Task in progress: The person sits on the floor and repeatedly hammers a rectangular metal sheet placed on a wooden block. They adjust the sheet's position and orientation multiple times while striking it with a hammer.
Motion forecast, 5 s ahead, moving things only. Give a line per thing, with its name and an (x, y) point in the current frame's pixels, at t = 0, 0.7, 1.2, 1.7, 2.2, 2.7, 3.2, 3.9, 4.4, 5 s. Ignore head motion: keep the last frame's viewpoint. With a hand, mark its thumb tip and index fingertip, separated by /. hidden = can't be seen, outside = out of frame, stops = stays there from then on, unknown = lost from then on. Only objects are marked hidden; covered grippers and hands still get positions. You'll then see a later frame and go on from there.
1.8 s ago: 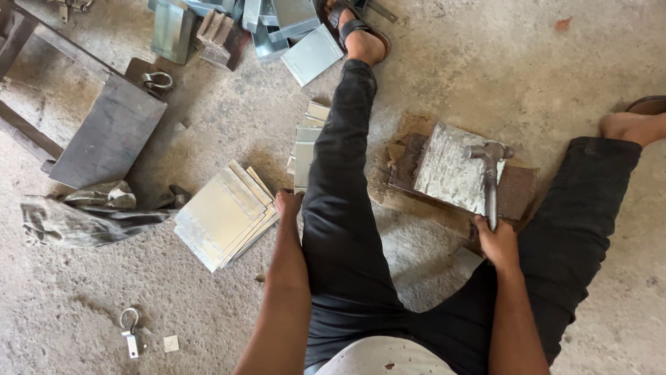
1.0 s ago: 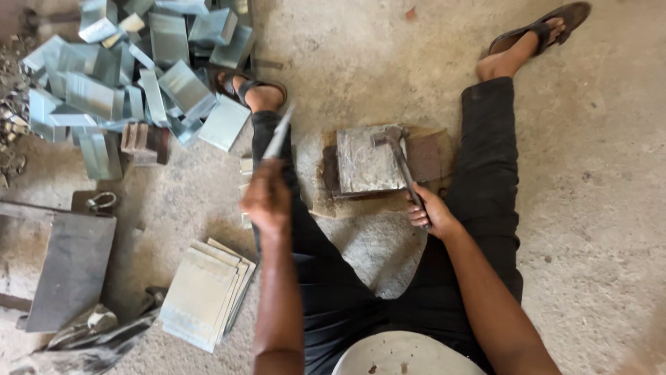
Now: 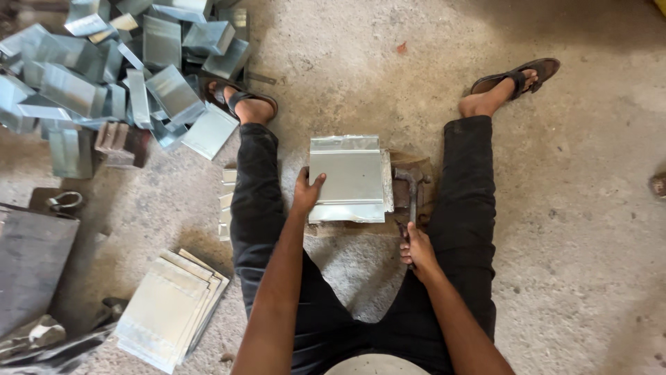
ball-peen hammer: (413, 205) (406, 225) (379, 228) (475, 251) (589, 288) (490, 168) (393, 205) (414, 192) (405, 196) (510, 236)
grooved rectangular metal sheet: (347, 178) (348, 154) (347, 151) (348, 147) (350, 146) (348, 147) (347, 148) (348, 151) (343, 152) (333, 169)
left hand: (324, 173)/(317, 167) (331, 161)/(319, 157) (332, 161)/(323, 160) (332, 157)/(324, 157) (334, 157)/(325, 155) (332, 157)/(321, 153) (329, 157)/(318, 151) (331, 159)/(319, 155) (326, 162)/(316, 158) (315, 177)/(300, 174)
right hand: (410, 222)/(407, 236) (399, 264)/(397, 266) (392, 258)/(389, 275) (412, 245)/(405, 242) (548, 275)/(507, 251) (472, 228)/(467, 246) (415, 234)/(411, 252) (426, 233)/(421, 249) (409, 233)/(407, 236) (455, 267)/(440, 242)

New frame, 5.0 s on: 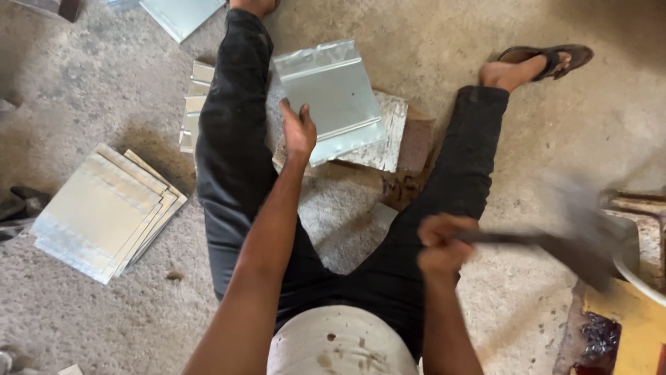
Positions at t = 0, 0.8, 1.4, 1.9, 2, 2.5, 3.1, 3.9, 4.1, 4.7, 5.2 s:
ball-peen hammer: (526, 240) (386, 178) (414, 166) (584, 292) (478, 197) (561, 240) (561, 244) (434, 183) (392, 162) (381, 166) (379, 175)
grooved rectangular metal sheet: (329, 102) (327, 98) (321, 97) (353, 89) (351, 88) (350, 87) (350, 82) stops
left hand: (305, 106)/(287, 97) (305, 103)/(292, 93) (299, 104)/(285, 95) (329, 95)/(312, 83) (327, 93)/(313, 86) (325, 94)/(307, 85) (331, 87)/(306, 78) (331, 86)/(312, 82) (328, 85)/(307, 76) (326, 86)/(309, 80) (328, 88)/(311, 80)
right hand: (463, 256)/(443, 223) (407, 211)/(400, 222) (413, 203)/(406, 217) (520, 281)/(501, 251) (413, 223)/(418, 222) (493, 249)/(471, 236) (497, 259)/(472, 234) (399, 219)/(396, 214) (400, 206)/(394, 216) (387, 208)/(381, 217) (375, 213)/(375, 213)

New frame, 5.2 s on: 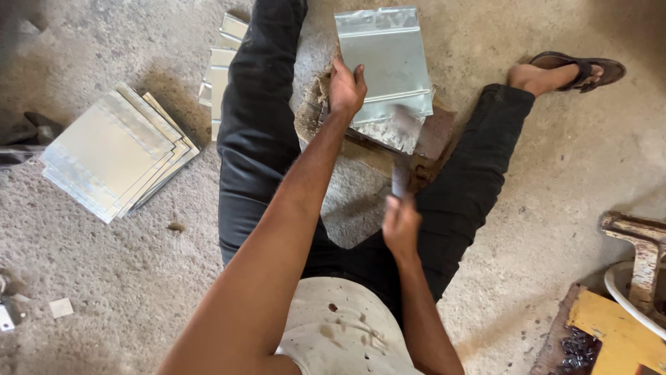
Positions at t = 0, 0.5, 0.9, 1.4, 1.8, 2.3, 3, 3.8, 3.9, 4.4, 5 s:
ball-peen hammer: (402, 161) (435, 173) (444, 162) (436, 154) (421, 158) (444, 167) (429, 160) (436, 149) (434, 150) (450, 168) (402, 163)
grooved rectangular metal sheet: (383, 66) (383, 64) (378, 68) (381, 62) (362, 66) (372, 116) (355, 100) (380, 69) (377, 71) (386, 65) (398, 65)
left hand: (360, 68)/(344, 58) (356, 66)/(340, 56) (350, 71)/(340, 62) (353, 62)/(338, 50) (339, 83)/(316, 69) (375, 73)/(389, 54) (401, 86)/(406, 68) (364, 68)/(324, 50) (360, 76)/(325, 69) (375, 62)/(343, 53) (382, 64)/(354, 54)
right hand: (392, 199)/(391, 199) (405, 206)/(397, 206) (426, 208)/(412, 213) (418, 191)/(405, 198) (423, 191)/(405, 202) (441, 191)/(418, 199) (417, 182)/(405, 196) (420, 175)/(411, 188) (423, 176)/(409, 187) (428, 201)/(415, 201) (394, 188)/(391, 205)

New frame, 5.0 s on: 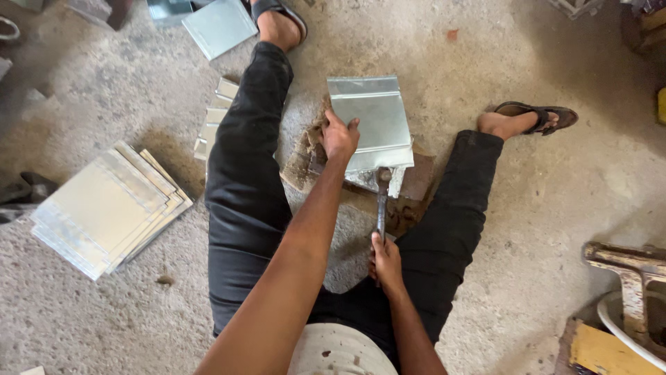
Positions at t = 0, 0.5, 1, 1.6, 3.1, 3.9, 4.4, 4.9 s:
ball-peen hammer: (382, 210) (583, 311) (422, 185) (406, 196) (611, 282) (571, 277) (553, 212) (470, 193)
grooved rectangular metal sheet: (370, 123) (375, 124) (373, 119) (375, 123) (371, 123) (363, 125) (361, 126) (356, 130)
left hand: (356, 123)/(330, 115) (362, 122)/(338, 117) (358, 120)/(336, 116) (357, 116)/(335, 111) (354, 120)/(333, 115) (346, 124)/(326, 120) (343, 124)/(323, 117) (337, 128)/(316, 119)
right hand: (376, 234)/(375, 251) (536, 279)/(497, 267) (422, 227)/(408, 240) (410, 233)/(398, 246) (602, 298)/(550, 259) (503, 274)/(484, 253) (508, 259)/(479, 249) (461, 230)/(443, 241)

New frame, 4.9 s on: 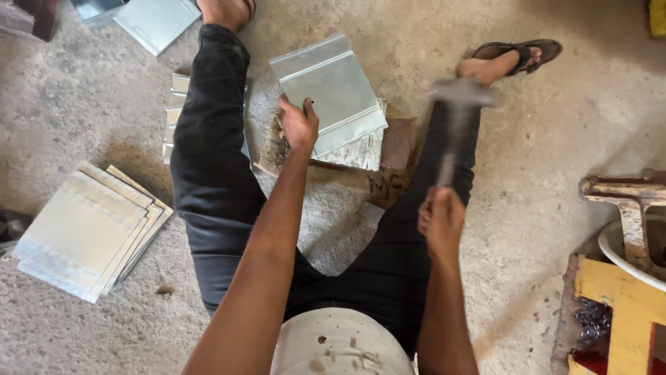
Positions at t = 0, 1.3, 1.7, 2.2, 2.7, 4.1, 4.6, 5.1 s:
ball-peen hammer: (452, 148) (408, 146) (387, 156) (477, 196) (467, 187) (385, 167) (373, 181) (357, 178)
grooved rectangular metal sheet: (329, 96) (314, 96) (318, 90) (318, 91) (322, 97) (322, 98) (324, 96) (326, 93)
right hand: (446, 189)/(429, 201) (415, 175)/(407, 190) (387, 186)/(383, 201) (430, 215)/(414, 210) (447, 232)/(423, 226) (392, 203)/(384, 213) (369, 211)/(369, 215) (371, 211)/(368, 218)

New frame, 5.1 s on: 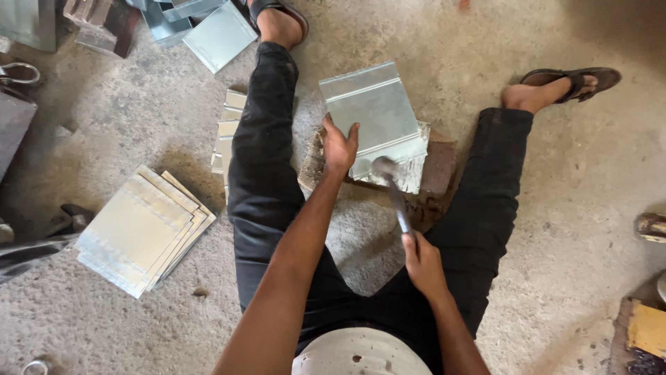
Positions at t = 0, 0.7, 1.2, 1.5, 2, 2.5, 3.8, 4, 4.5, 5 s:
ball-peen hammer: (398, 202) (442, 184) (400, 204) (399, 196) (440, 202) (435, 205) (469, 148) (433, 164) (429, 172) (462, 156)
grooved rectangular metal sheet: (371, 118) (372, 105) (373, 101) (371, 102) (383, 98) (366, 141) (356, 158) (355, 156) (352, 155) (352, 139)
left hand: (357, 126)/(329, 114) (353, 111)/(327, 98) (349, 107)/(331, 98) (349, 108)/(330, 98) (365, 146)/(404, 127) (335, 125)/(306, 109) (333, 153)/(302, 144) (332, 151)/(300, 143) (328, 148)/(299, 142) (326, 143)/(298, 138)
right hand: (410, 237)/(407, 243) (436, 230)/(422, 239) (409, 236)/(403, 248) (413, 226)/(403, 243) (439, 222)/(424, 236) (432, 225)/(418, 240) (462, 194)/(449, 210) (434, 192)/(427, 208) (438, 202)/(431, 219) (451, 205)/(439, 220)

